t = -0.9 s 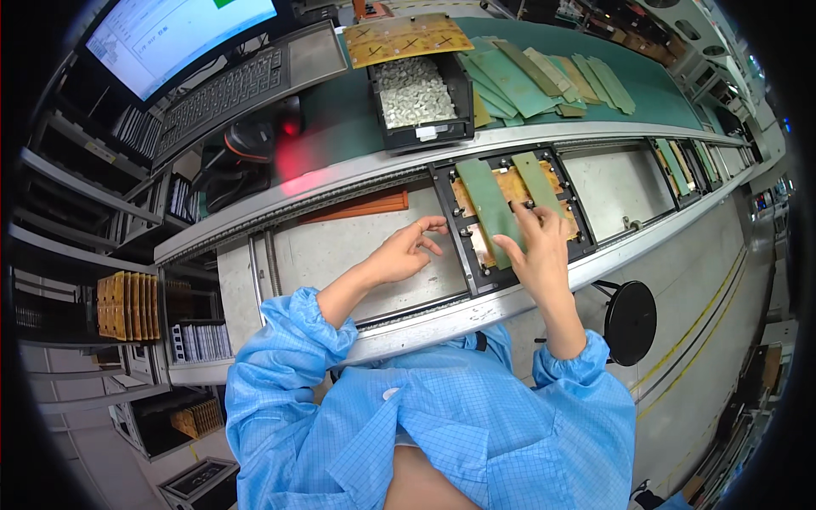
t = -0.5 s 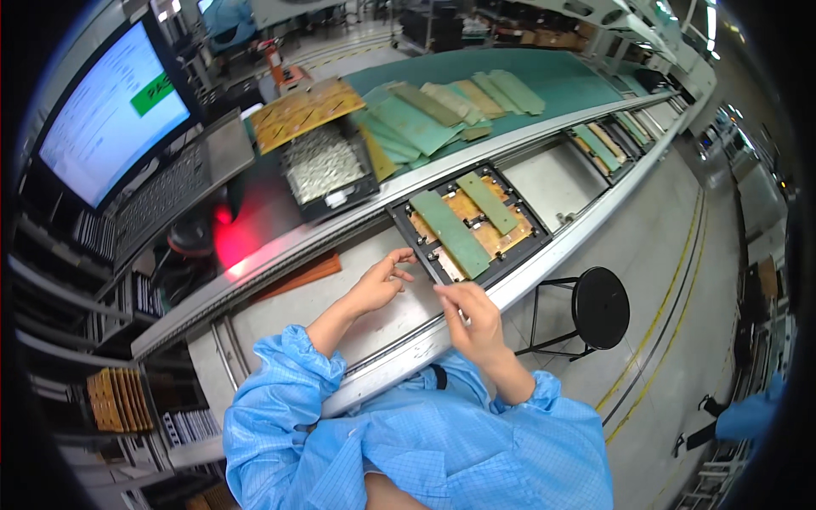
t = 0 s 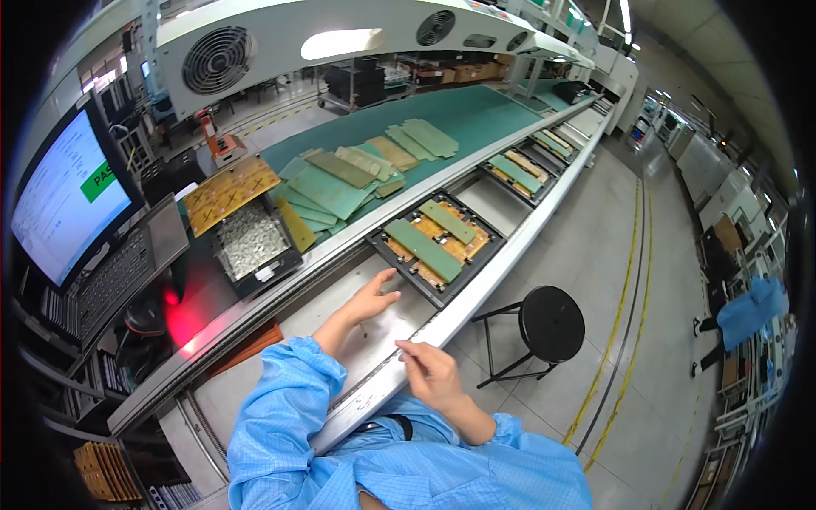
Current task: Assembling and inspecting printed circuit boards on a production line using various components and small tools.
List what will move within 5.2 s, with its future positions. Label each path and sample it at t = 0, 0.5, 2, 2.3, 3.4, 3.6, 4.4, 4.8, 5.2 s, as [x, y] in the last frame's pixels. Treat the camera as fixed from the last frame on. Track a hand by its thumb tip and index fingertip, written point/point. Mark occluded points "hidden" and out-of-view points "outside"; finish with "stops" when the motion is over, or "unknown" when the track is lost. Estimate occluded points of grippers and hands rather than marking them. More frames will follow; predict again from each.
empty black carrier tray: hidden hidden [165, 491] [201, 437] [187, 435] [189, 428] stops
yellow circuit board panel: hidden hidden hidden hidden hidden hidden [130, 480] [207, 331] [190, 313]
left hand: [396, 297]/[394, 272] [178, 431]/[146, 413] outside [198, 445]/[216, 431] [112, 485]/[122, 491] [107, 474]/[116, 482] [185, 460]/[191, 460] [172, 392]/[172, 381] [184, 419]/[183, 409]
right hand: [405, 355]/[398, 342] [330, 374]/[317, 364] [262, 417]/[247, 403] [308, 357]/[298, 336] [291, 329]/[285, 325] [302, 318]/[296, 312] [263, 356]/[243, 318] [265, 291]/[261, 274] [237, 273]/[237, 255]

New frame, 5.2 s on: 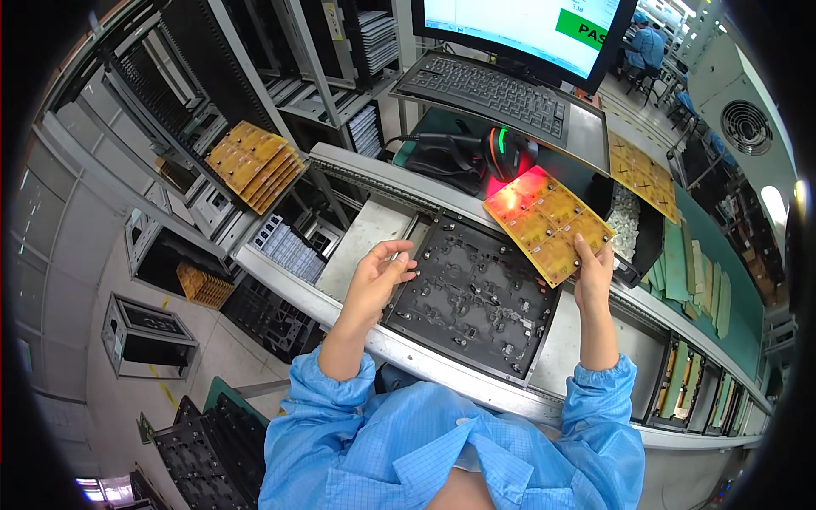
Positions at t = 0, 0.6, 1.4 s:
yellow circuit board panel: [548, 224] [510, 299] [484, 244]
left hand: [409, 253]/[413, 243] [476, 287]/[459, 253] [480, 237]/[444, 212]
right hand: [580, 235]/[589, 223] [556, 342]/[578, 287] [497, 248]/[515, 233]

